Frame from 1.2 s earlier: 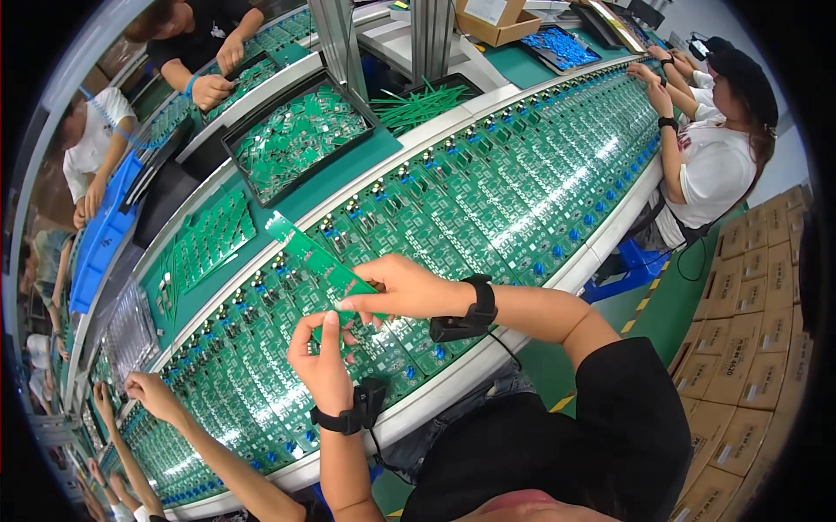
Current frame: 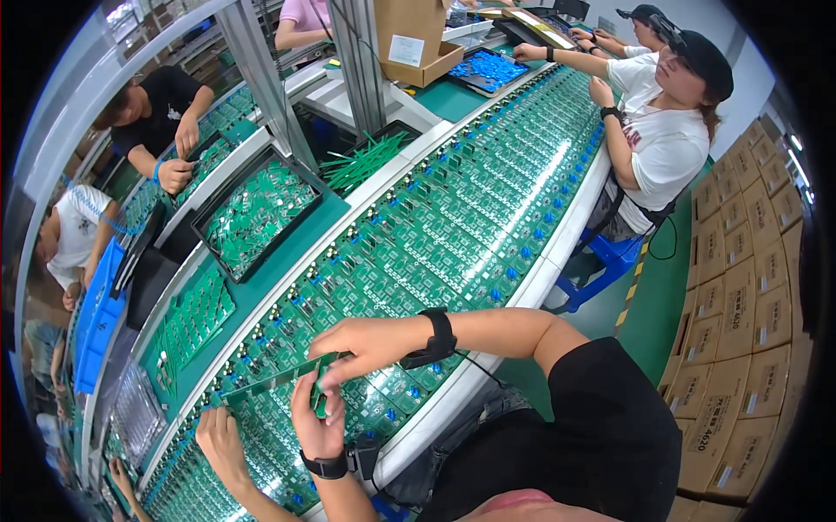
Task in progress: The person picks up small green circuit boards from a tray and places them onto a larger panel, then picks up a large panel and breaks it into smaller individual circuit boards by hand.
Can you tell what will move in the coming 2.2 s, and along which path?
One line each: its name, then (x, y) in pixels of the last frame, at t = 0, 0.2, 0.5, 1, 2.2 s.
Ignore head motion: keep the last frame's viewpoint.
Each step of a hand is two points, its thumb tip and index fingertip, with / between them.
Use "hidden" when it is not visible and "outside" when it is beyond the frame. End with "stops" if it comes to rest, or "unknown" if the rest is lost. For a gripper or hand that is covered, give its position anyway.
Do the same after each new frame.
long green circuit board strip: (283, 378) (293, 391) (286, 352) (294, 348) (287, 332)
handful of small green circuit boards: (319, 398) (327, 398) (326, 392) (343, 395) (322, 400)
left hand: (305, 374)/(312, 372) (311, 378)/(322, 375) (304, 370)/(323, 366) (323, 370)/(339, 369) (301, 375)/(321, 382)
right hand: (324, 377)/(324, 362) (337, 392)/(333, 371) (324, 376)/(327, 354) (328, 366)/(343, 369) (315, 357)/(336, 374)

